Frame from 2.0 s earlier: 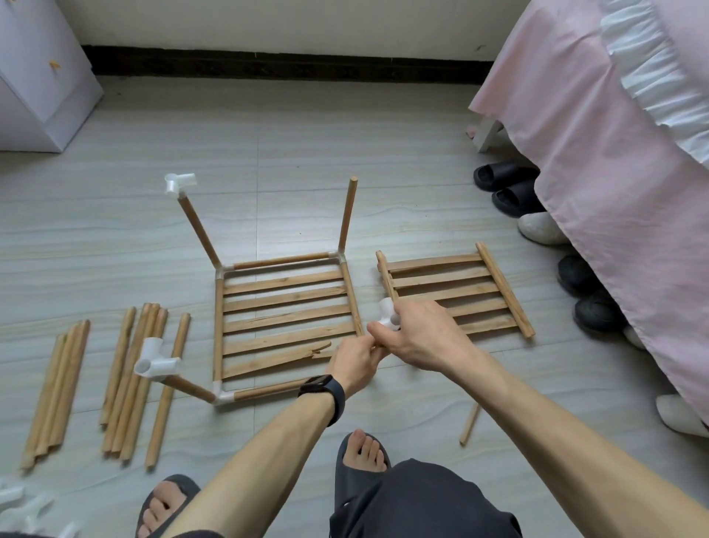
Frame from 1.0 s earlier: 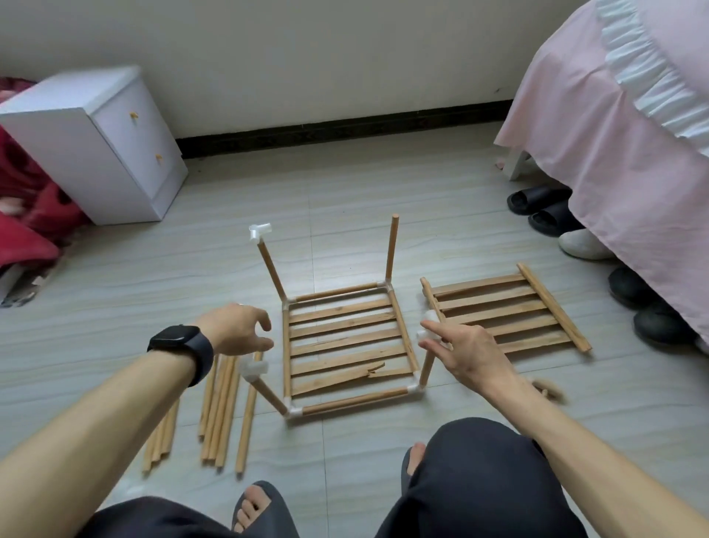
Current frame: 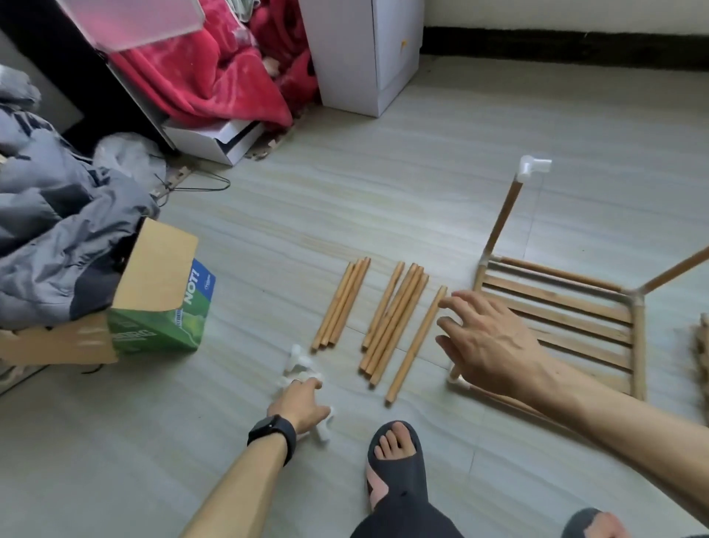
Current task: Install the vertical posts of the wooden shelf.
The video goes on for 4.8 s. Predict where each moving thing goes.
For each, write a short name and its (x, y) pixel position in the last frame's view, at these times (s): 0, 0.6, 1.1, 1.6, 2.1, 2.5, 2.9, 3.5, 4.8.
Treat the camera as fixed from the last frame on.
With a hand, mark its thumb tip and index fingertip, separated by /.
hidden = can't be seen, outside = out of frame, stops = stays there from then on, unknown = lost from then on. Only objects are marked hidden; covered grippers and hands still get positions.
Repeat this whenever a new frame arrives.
white plastic corner connector: (307, 383) (341, 382) (621, 157) outside outside outside outside outside outside
left hand: (329, 407)/(319, 383) (348, 380)/(342, 373) (610, 152)/(599, 175) outside (545, 176)/(536, 144) (535, 170)/(525, 145) (536, 168)/(529, 142) (537, 171)/(532, 141) (506, 305)/(504, 321)
right hand: (436, 336)/(438, 324) (433, 361)/(433, 322) (628, 181)/(619, 168) outside outside outside outside outside outside

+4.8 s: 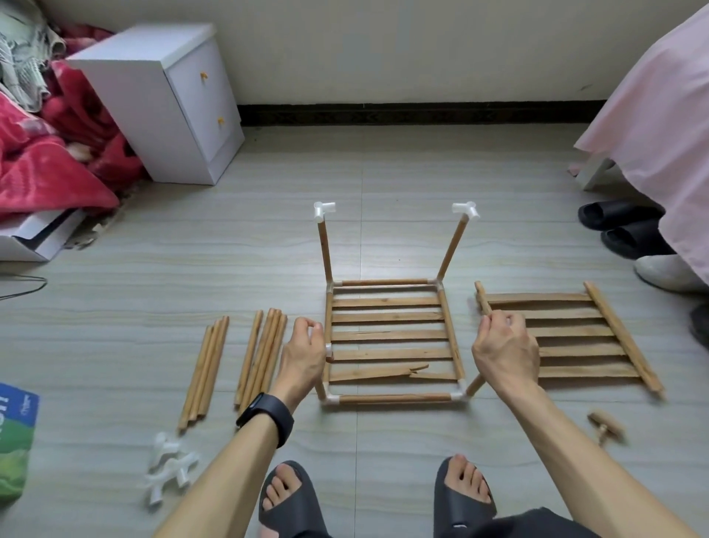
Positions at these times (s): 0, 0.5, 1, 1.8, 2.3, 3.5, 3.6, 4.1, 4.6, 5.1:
round wooden rod: (287, 377) (287, 377) (297, 373) (443, 309) (439, 364) (432, 360) (430, 360) (404, 348) (396, 356) (384, 347)
left hand: (318, 320)/(322, 333) (258, 334)/(267, 341) (277, 417)/(271, 412) (336, 309)/(336, 286) (306, 322)/(317, 336) (308, 320)/(318, 347) (306, 321)/(317, 347) (304, 323)/(309, 343) (499, 370)/(477, 349) (490, 332)/(475, 338)
right hand: (488, 316)/(490, 326) (354, 347)/(367, 319) (301, 360)/(300, 345) (438, 297)/(427, 312) (443, 353)/(436, 366) (431, 351)/(429, 363) (427, 349)/(426, 362) (409, 342)/(398, 359) (522, 313)/(509, 328) (506, 315)/(496, 340)

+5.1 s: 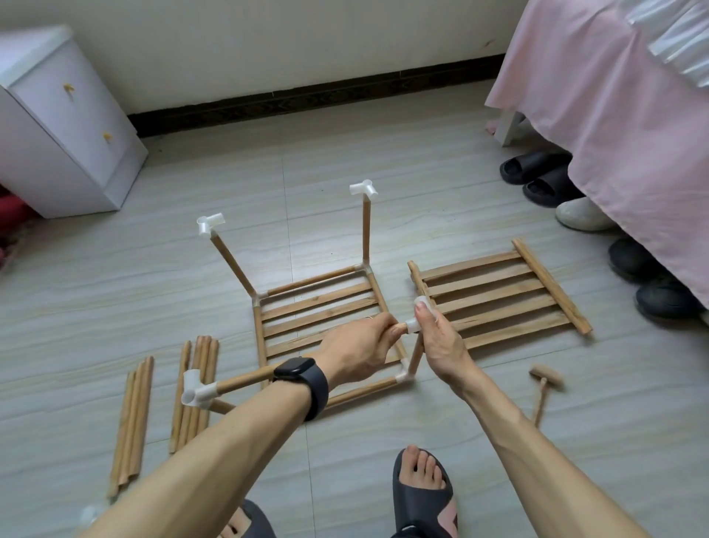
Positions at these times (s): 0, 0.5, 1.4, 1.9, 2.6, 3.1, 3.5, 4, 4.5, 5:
wooden shelf frame with slatted base and posts: (323, 327) (322, 326) (310, 341) (306, 342) (290, 318) (305, 287) (296, 314) (302, 320) (284, 311) (299, 314)
white plastic corner connector: (419, 316) (412, 318) (398, 337) (379, 338) (77, 230) stops
white plastic corner connector: (363, 189) (363, 189) (363, 189) (363, 189) (363, 189) (363, 189) (363, 189) (296, 266) (223, 351) (227, 356)
round wooden rod: (305, 361) (304, 360) (322, 354) (320, 350) (344, 310) (371, 207) (278, 201) stops
left hand: (402, 324)/(393, 332) (404, 331)/(392, 335) (216, 355)/(229, 347) (216, 357)/(229, 352) (179, 293)/(160, 263) (234, 295)/(210, 277) (257, 317)/(255, 300) (188, 293)/(190, 292) (201, 328)/(214, 339) (207, 328)/(220, 340)
right hand: (417, 301)/(413, 329) (412, 307)/(400, 328) (415, 313)/(407, 342) (407, 307)/(398, 328) (272, 363)/(323, 360) (381, 235)/(384, 247) (323, 332)/(332, 318) (356, 341)/(361, 367) (391, 279)/(389, 308) (405, 287)/(404, 312)

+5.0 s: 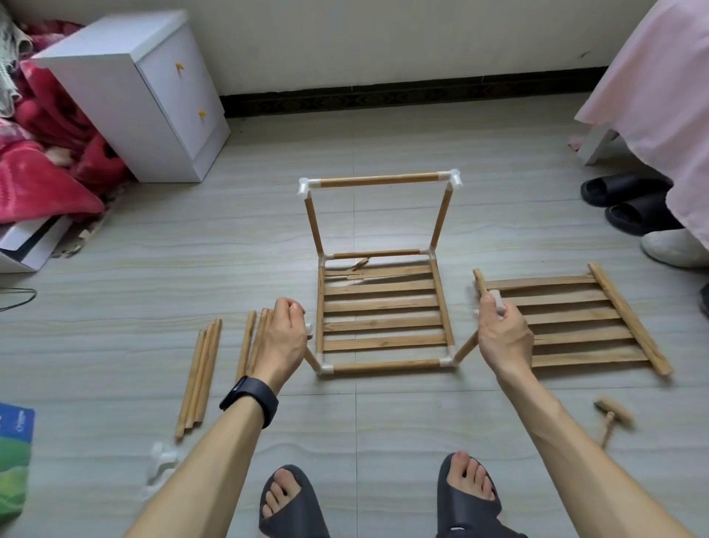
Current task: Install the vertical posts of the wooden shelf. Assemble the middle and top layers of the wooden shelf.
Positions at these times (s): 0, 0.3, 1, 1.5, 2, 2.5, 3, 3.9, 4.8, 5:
wooden shelf frame with slatted base and posts: (382, 302) (383, 315) (377, 292) (367, 291) (372, 296) (379, 325) (373, 326) (380, 330) stops
white plastic corner connector: (308, 329) (301, 347) (300, 301) (285, 302) (285, 302) (285, 302) (285, 302) (297, 360) (295, 367) (290, 366)
round wooden rod: hidden (245, 342) (245, 342) (245, 342) (242, 332) (254, 342) (107, 331) (406, 405) (402, 418) (418, 435)
left hand: (296, 300)/(305, 313) (290, 316)/(298, 330) (286, 275)/(296, 290) (249, 326)/(249, 336) (264, 400)/(250, 388) (266, 407)/(260, 412) (234, 346)/(240, 346) (284, 323)/(301, 345) (284, 327)/(290, 354) (283, 329)/(290, 352)
right hand: (490, 292)/(483, 317) (494, 309)/(486, 334) (473, 266)/(460, 286) (420, 318)/(437, 307) (380, 370)/(372, 353) (386, 397)/(381, 394) (350, 363)/(357, 360) (424, 348)/(406, 361) (396, 337)/(381, 359) (392, 339)/(378, 359)

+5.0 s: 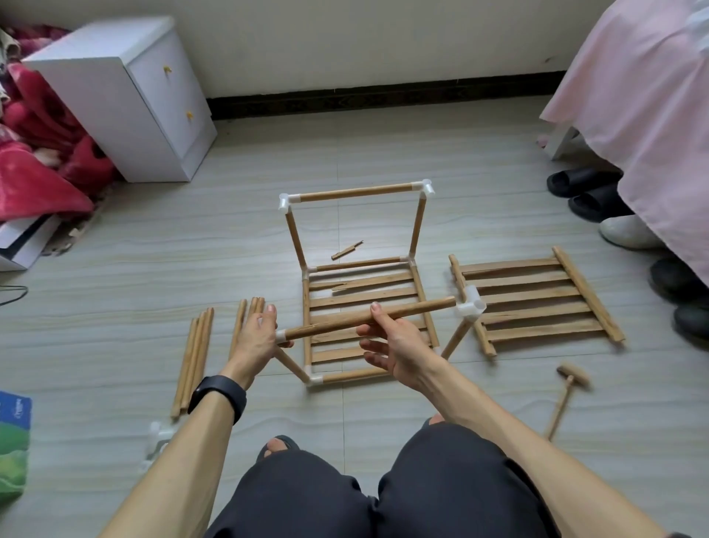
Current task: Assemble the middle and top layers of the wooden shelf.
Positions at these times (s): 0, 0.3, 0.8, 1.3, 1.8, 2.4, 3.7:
round wooden rod: (369, 318) (370, 321) (375, 329) (375, 334) (375, 330) (371, 333) (267, 275)
left hand: (272, 303)/(279, 325) (272, 303)/(272, 308) (269, 305)/(279, 324) (278, 304)/(284, 320) (379, 339)/(364, 337) (352, 321)/(347, 312) (249, 289)/(244, 292)
right hand: (369, 305)/(358, 324) (369, 307)/(357, 326) (373, 319)/(358, 332) (376, 322)/(360, 336) (402, 332)/(395, 340) (372, 340)/(380, 329) (304, 271)/(300, 251)

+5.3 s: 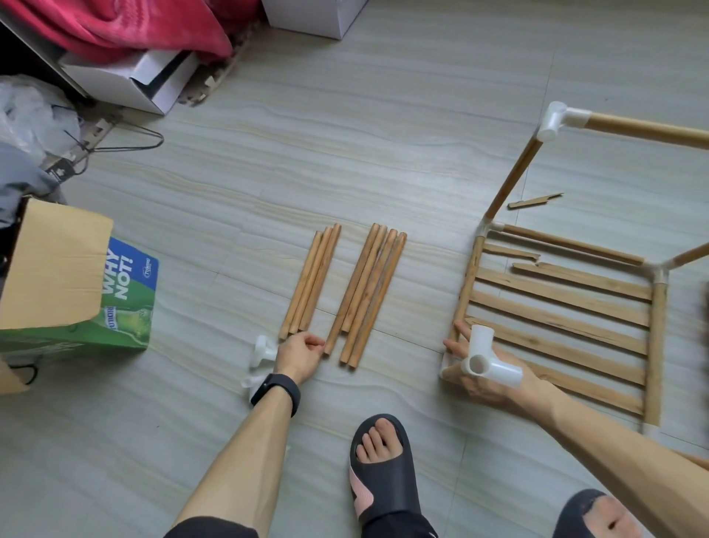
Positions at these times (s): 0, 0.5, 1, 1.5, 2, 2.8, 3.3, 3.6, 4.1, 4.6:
wooden shelf frame with slatted base and posts: (559, 316) (559, 316) (559, 316) (567, 319) (584, 332) (603, 347) (622, 364) (635, 375) outside (687, 417)
white plastic corner connector: (487, 359) (487, 359) (487, 359) hidden hidden hidden hidden hidden hidden (520, 399)
round wooden rod: (351, 288) (353, 283) (689, 356) (685, 444) (676, 445) (675, 439) (688, 445) (693, 454) outside outside
left hand: (322, 345)/(322, 343) (336, 336)/(329, 335) (482, 296)/(500, 279) (546, 389)/(551, 367) (527, 400)/(538, 388) (511, 398)/(526, 392) (516, 404)/(532, 393) (528, 416)/(541, 405) (581, 398)/(585, 376) (545, 359)/(532, 378)

